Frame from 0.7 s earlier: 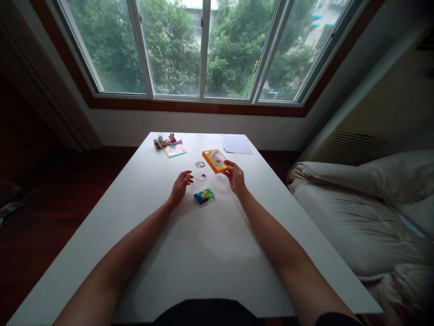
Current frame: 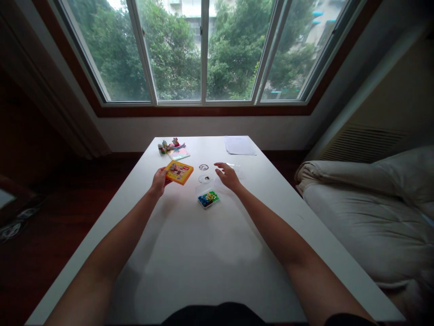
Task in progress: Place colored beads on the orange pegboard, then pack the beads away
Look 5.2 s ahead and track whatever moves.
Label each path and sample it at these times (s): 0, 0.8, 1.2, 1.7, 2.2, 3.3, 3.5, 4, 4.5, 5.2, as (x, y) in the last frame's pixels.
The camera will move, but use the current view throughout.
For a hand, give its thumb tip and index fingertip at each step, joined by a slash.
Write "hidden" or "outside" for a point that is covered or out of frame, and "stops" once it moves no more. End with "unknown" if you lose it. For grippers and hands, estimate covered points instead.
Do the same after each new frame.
orange plastic case with picture lid: (178, 172) (156, 179) stops
clear plastic pegboard: (231, 168) (210, 164) (160, 177) stops
clear plastic pegboard: (225, 168) (225, 168) (225, 168) (225, 168) (225, 168) (223, 164) (215, 155) (164, 174) (164, 179) (167, 177)
left hand: (169, 169)/(168, 169) (157, 181)/(157, 178) (153, 179)/(154, 173) (163, 183)/(159, 177) (166, 181)/(156, 174) (164, 183)/(159, 173) (164, 183)/(159, 173) (161, 184)/(157, 173) (165, 183)/(161, 173) (174, 187)/(177, 176)
right hand: (216, 171)/(214, 166) (214, 171)/(217, 166) (167, 180)/(167, 174) (204, 168)/(206, 167) (239, 175)/(238, 168) (233, 170)/(231, 162) (221, 162)/(225, 155) (168, 181)/(176, 170) (182, 167)/(183, 167) (219, 177)/(220, 172)

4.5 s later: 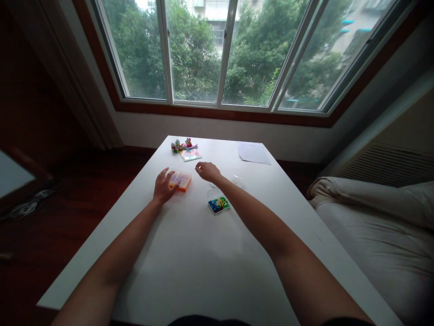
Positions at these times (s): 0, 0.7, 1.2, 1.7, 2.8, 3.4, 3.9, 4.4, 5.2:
orange plastic case with picture lid: (180, 185) (180, 185) (180, 185) (180, 185) (180, 185) (180, 185) (180, 185) (172, 177) (163, 178)
clear box of colored beads: (218, 205) (218, 205) (218, 205) (218, 205) (218, 205) (212, 202) (189, 185) (181, 184) (176, 182)
clear plastic pegboard: (174, 180) (176, 178) (169, 177) (168, 176) (166, 174) (168, 174) (166, 174) (164, 172) (159, 173)
clear plastic pegboard: (181, 179) (184, 178) (177, 177) (175, 177) (174, 175) (175, 174) (173, 174) (171, 172) (166, 174)
small clear plastic container: (238, 181) (235, 182) (190, 181) (189, 180) (185, 176) stops
left hand: (178, 182)/(175, 172) (186, 187)/(190, 176) (180, 185)/(183, 174) (180, 184)/(182, 174) (177, 184)/(180, 174) (177, 184)/(180, 174) (177, 182)/(180, 174) (174, 181)/(176, 172) (150, 172)/(146, 168)
right hand: (196, 168)/(197, 168) (232, 182)/(233, 177) (195, 184)/(193, 181) (194, 186)/(187, 182) (216, 187)/(212, 181) (218, 216)/(211, 203) (194, 194)/(188, 185) (186, 195)/(181, 184) (180, 190)/(177, 179)

